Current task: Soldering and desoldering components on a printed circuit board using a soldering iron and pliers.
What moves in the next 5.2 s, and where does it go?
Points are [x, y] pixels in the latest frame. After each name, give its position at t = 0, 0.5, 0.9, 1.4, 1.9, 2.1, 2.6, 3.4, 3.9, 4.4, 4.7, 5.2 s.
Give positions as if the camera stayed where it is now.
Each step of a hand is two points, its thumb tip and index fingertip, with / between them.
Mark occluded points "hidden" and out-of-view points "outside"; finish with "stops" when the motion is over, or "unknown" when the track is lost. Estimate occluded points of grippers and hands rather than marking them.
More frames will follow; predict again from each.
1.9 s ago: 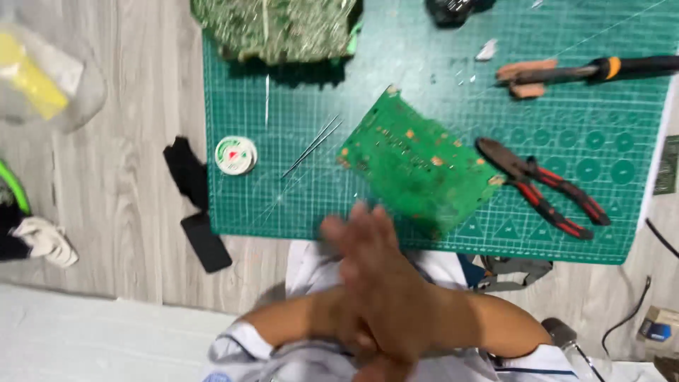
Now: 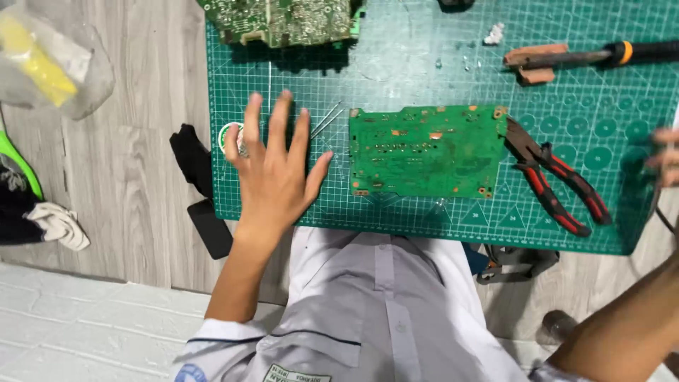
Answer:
metal tweezers: [317, 127] [353, 142] [386, 156] [396, 148] [403, 151] stops
black and orange soldering iron: [607, 55] [606, 53] [592, 88] [566, 151] [555, 167] [550, 169] [544, 166] [536, 165] [551, 171] stops
left hand: [327, 153]/[305, 120] [299, 169]/[301, 156] [374, 157]/[383, 138] [387, 158]/[397, 135] [394, 162]/[408, 141] [394, 162]/[410, 142] [391, 157]/[408, 141] [392, 160]/[408, 143] [392, 160]/[407, 142] [393, 159]/[410, 142] stops
right hand: outside/[654, 133] outside/[659, 66] unknown

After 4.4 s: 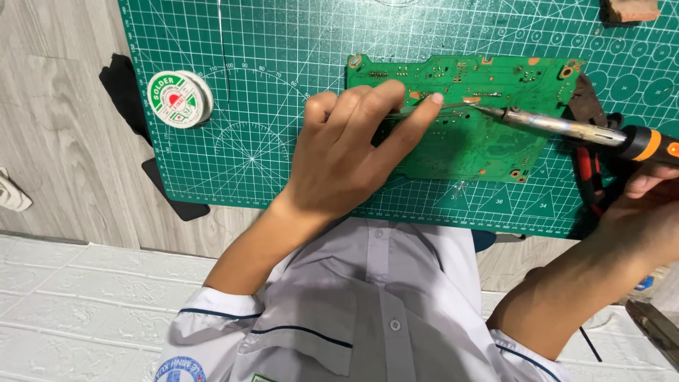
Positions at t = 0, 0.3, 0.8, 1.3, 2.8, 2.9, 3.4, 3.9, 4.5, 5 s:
black and orange soldering iron: [627, 141] [623, 138] [622, 139] [627, 139] [643, 128] [639, 129] stops
right hand: outside outside/[675, 165] outside/[672, 166] outside/[669, 164] outside outside outside/[675, 143] outside/[663, 147] outside/[664, 151] outside/[666, 143]

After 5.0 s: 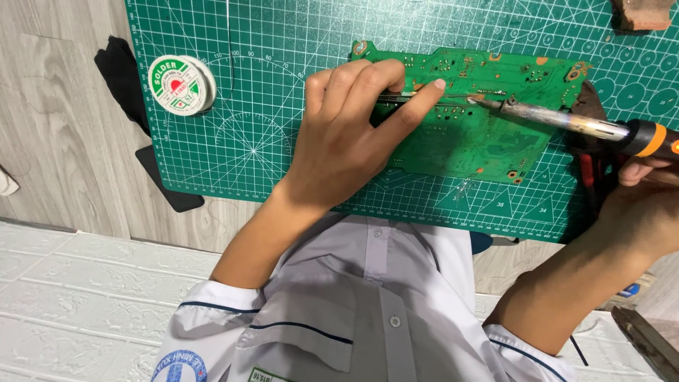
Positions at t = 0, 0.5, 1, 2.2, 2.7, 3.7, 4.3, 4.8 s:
black and orange soldering iron: [631, 136] [631, 133] [634, 134] [639, 136] [634, 134] [647, 128] [642, 126] [638, 126]
right hand: outside/[661, 150] outside/[659, 151] outside/[667, 143] outside/[663, 160] outside/[662, 155] outside outside outside/[677, 137]

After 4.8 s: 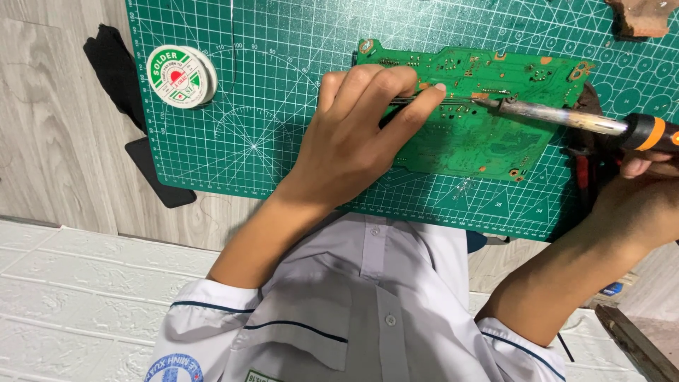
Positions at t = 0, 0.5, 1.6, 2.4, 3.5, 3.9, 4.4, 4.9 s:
right hand: outside/[665, 142] outside/[665, 146] outside/[659, 139] outside/[668, 142] outside/[659, 155] outside/[659, 159] outside/[665, 155] outside/[673, 156]

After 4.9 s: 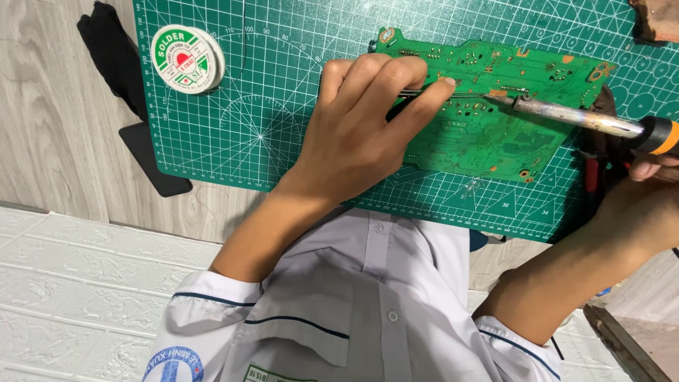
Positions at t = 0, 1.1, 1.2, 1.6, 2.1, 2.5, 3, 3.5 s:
metal tweezers: [441, 93] [443, 93] [443, 93] [442, 94] [442, 94] [442, 93] [436, 102] [435, 136]
left hand: [426, 99]/[449, 76] [426, 99]/[453, 76] [428, 99]/[455, 77] [430, 102]/[453, 78] [428, 101]/[452, 79] [428, 99]/[451, 78] [425, 100]/[448, 80] [401, 139]/[425, 122]

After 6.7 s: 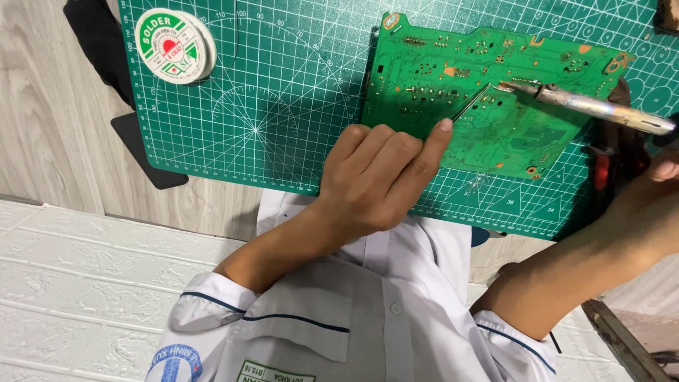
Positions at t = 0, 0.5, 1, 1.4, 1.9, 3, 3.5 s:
metal tweezers: [459, 114] [461, 112] [482, 89] [488, 72] [480, 74] [480, 64] [486, 64]
left hand: [422, 132]/[447, 119] [421, 130]/[450, 119] [435, 117]/[484, 81] [462, 79]/[505, 53] [458, 76]/[489, 60] [446, 70]/[489, 45] [462, 70]/[497, 45]

